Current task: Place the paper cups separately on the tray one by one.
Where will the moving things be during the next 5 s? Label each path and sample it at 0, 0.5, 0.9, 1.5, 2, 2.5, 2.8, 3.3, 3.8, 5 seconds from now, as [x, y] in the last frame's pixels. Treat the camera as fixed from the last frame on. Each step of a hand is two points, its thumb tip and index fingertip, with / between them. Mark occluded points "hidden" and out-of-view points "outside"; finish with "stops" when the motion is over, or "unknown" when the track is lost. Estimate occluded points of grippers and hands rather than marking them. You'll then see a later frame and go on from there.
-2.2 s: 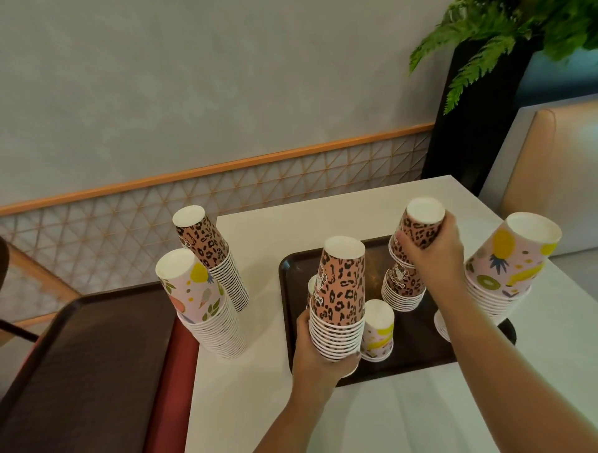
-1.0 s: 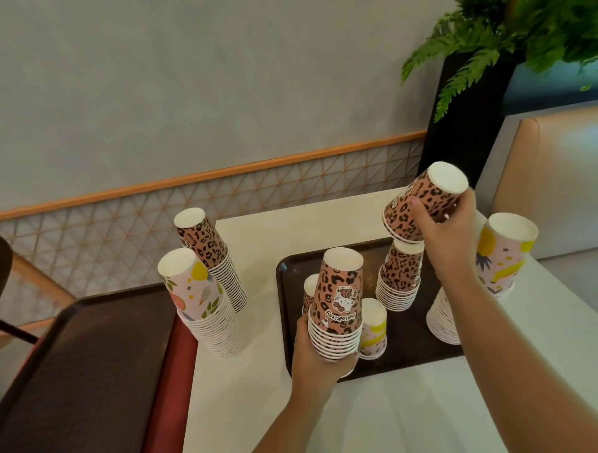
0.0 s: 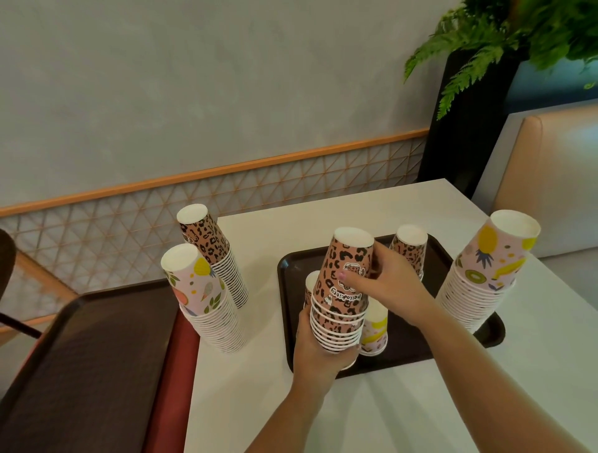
leopard-print paper cup stack: [336, 329] [339, 300] [338, 298] [334, 313] [337, 314] [338, 297] [339, 297] [340, 315] [343, 317] [341, 299]
leopard-print paper cup: [345, 271] [391, 220] [413, 209] [407, 236] [407, 236] [407, 236] hidden hidden hidden hidden
leopard-print paper cup: hidden hidden hidden [336, 281] [362, 246] [423, 196] [407, 242] [407, 242] hidden hidden
leopard-print paper cup: hidden hidden hidden hidden hidden hidden hidden [342, 280] [373, 243] [408, 236]
left hand: [368, 349]/[325, 299] [365, 349]/[325, 301] [364, 345]/[324, 299] [365, 338]/[322, 293] [368, 343]/[323, 298] [364, 340]/[326, 295] [369, 340]/[326, 294] [373, 337]/[329, 292] [371, 343]/[334, 300] [368, 336]/[328, 296]
right hand: [336, 272]/[344, 241] [397, 209]/[393, 207] [402, 211]/[433, 186] [323, 294]/[330, 247] [356, 240]/[369, 222] [405, 197]/[441, 173] [389, 223]/[429, 189] [325, 287]/[337, 244] [366, 231]/[384, 218] [390, 213]/[441, 180]

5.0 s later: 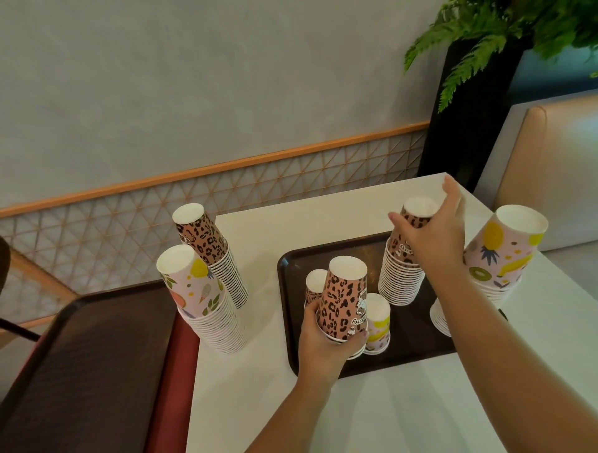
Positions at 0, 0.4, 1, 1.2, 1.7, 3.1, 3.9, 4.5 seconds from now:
leopard-print paper cup stack: [343, 299] [339, 310] [345, 306] [343, 304] [341, 302] [359, 271] [427, 173] [421, 209]
leopard-print paper cup: hidden [341, 291] [389, 224] [437, 173] [418, 231] [418, 231] hidden hidden
leopard-print paper cup: hidden hidden hidden hidden hidden [446, 170] [416, 242] hidden
left hand: [371, 337]/[329, 295] [372, 331]/[329, 290] [372, 345]/[332, 298] [371, 340]/[330, 297] [370, 338]/[328, 295] [388, 312]/[350, 271] [441, 207]/[416, 178] [406, 238]/[399, 216]
right hand: [391, 210]/[444, 175] [321, 303]/[341, 252] [372, 217]/[405, 191] [411, 170]/[464, 142] [390, 220]/[433, 184] [421, 173]/[466, 143] [414, 195]/[444, 166] [403, 220]/[453, 181]

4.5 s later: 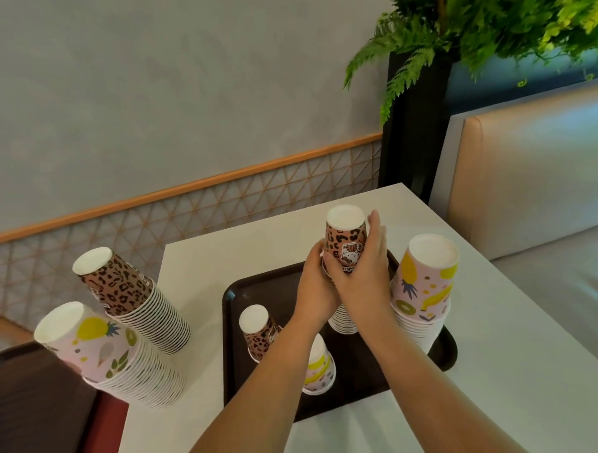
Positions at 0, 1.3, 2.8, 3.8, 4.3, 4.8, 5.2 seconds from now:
leopard-print paper cup stack: [345, 238] [332, 251] stops
fruit-print paper cup stack: [109, 357] [107, 345] [213, 389] [220, 387] [231, 410] [228, 372] [235, 372]
fruit-print paper cup: hidden hidden hidden [210, 349] [198, 329] [314, 269] [311, 349]
left hand: [337, 267]/[330, 244] [118, 370]/[103, 340] outside/[216, 411] outside/[225, 406] outside/[224, 404] outside/[220, 405] outside/[223, 411]
right hand: [327, 251]/[373, 207] [69, 382]/[114, 322] [176, 369]/[199, 318] [176, 343]/[208, 292] [174, 329]/[196, 293] [300, 262]/[320, 244] [290, 350]/[326, 306]

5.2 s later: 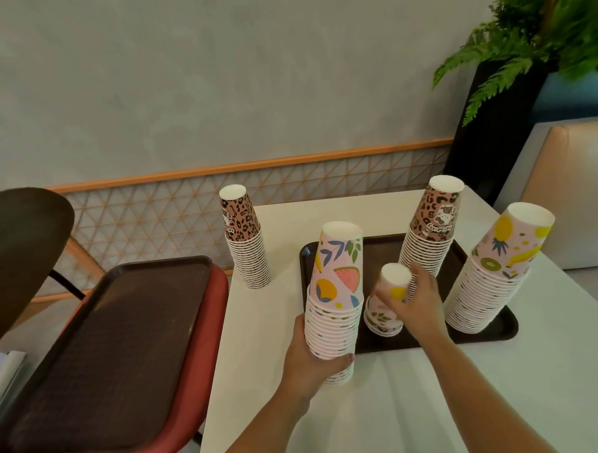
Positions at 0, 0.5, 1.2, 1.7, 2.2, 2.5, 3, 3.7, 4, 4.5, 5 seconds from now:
fruit-print paper cup stack: [335, 292] [337, 323] [331, 295] [335, 312] [335, 320] [332, 298] [334, 298] [335, 319] [333, 304] [334, 301] [334, 321]
fruit-print paper cup: [389, 295] [383, 313] [383, 313] hidden hidden hidden hidden hidden hidden hidden hidden
fruit-print paper cup: hidden [344, 265] [404, 256] [382, 308] [382, 308] [382, 308] hidden hidden hidden hidden hidden
fruit-print paper cup: hidden hidden hidden [338, 272] [358, 248] [411, 232] [386, 298] [386, 298] [386, 298] hidden hidden
fruit-print paper cup: hidden hidden hidden hidden hidden hidden hidden [366, 249] [416, 233] [391, 287] [391, 287]
left hand: [356, 364]/[326, 318] [361, 367]/[330, 315] [353, 359]/[321, 313] [356, 359]/[325, 313] [358, 364]/[326, 315] [354, 360]/[322, 314] [356, 357]/[324, 313] [357, 363]/[327, 316] [356, 358]/[325, 313] stops
right hand: [378, 287]/[409, 261] [338, 257]/[347, 234] [397, 246]/[422, 227] [336, 265]/[344, 231] [358, 232]/[366, 226] [407, 225]/[432, 211] [361, 262]/[382, 228] [365, 236]/[369, 228] [401, 232]/[435, 213] [376, 252]/[407, 221] [326, 280]/[342, 243]

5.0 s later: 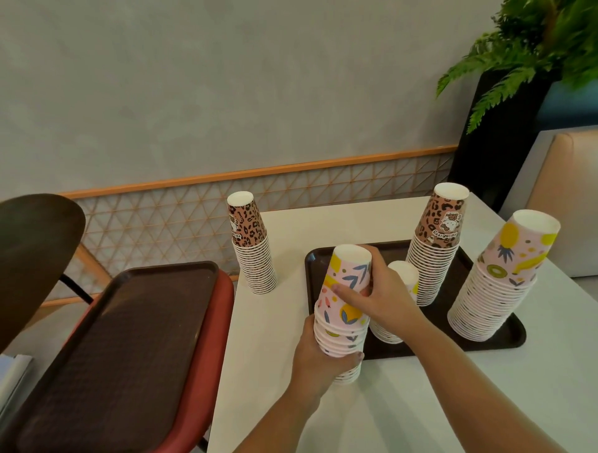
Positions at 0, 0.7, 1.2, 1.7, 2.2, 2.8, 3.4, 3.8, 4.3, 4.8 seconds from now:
fruit-print paper cup stack: [340, 327] [343, 313] [340, 309] [341, 334] [340, 313] [342, 321] [349, 313] [348, 312] [344, 304] [351, 337]
fruit-print paper cup: [345, 287] [412, 249] [408, 271] [408, 271] [408, 271] hidden hidden hidden hidden hidden
fruit-print paper cup: hidden hidden hidden [359, 267] [410, 248] [402, 285] [402, 285] hidden hidden hidden
fruit-print paper cup: hidden hidden hidden hidden hidden [344, 298] [413, 223] [410, 248] [404, 270] [404, 270]
left hand: [365, 360]/[336, 314] [369, 364]/[336, 320] [367, 360]/[336, 319] [371, 364]/[339, 322] [366, 358]/[335, 320] [376, 356]/[340, 308] [376, 356]/[345, 314] [375, 352]/[341, 311] [370, 345]/[341, 302] [379, 351]/[349, 302]
right hand: [332, 285]/[349, 249] [395, 247]/[429, 219] [336, 289]/[356, 241] [347, 270]/[367, 245] [390, 256]/[424, 222] [325, 304]/[346, 254] [391, 218]/[431, 189] [389, 247]/[426, 212] [329, 309]/[346, 255] [339, 288]/[357, 260]

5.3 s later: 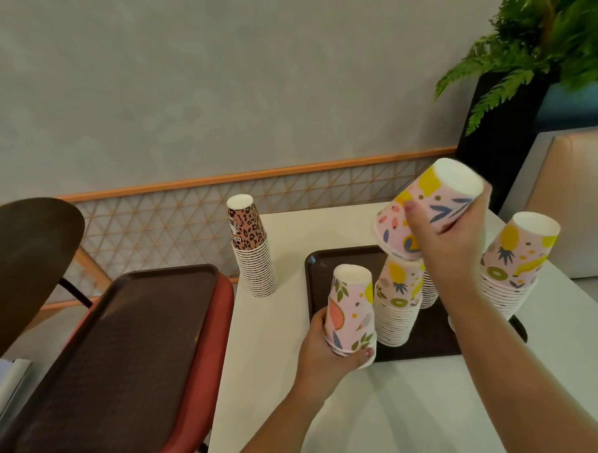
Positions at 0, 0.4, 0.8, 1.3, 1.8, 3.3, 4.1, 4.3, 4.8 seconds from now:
fruit-print paper cup stack: [350, 310] [348, 309] [347, 303] [348, 335] [342, 303] [406, 255] [415, 260] stops
fruit-print paper cup: [428, 208] [411, 253] [409, 270] [409, 270] [409, 270] hidden hidden hidden hidden
fruit-print paper cup: hidden hidden hidden [353, 282] [426, 201] hidden hidden hidden hidden
left hand: [375, 354]/[343, 306] [374, 352]/[339, 304] [378, 348]/[343, 301] [380, 352]/[342, 296] [374, 346]/[342, 307] [432, 285]/[398, 254] [265, 259]/[247, 244] [254, 257]/[219, 238] [266, 269]/[250, 240]
right hand: [402, 203]/[447, 177] [391, 248]/[425, 218] [333, 291]/[369, 234] [330, 286]/[357, 255] [393, 207]/[440, 170] [404, 276]/[416, 235] [287, 250]/[298, 219] [254, 251]/[268, 219] [232, 239]/[258, 214]

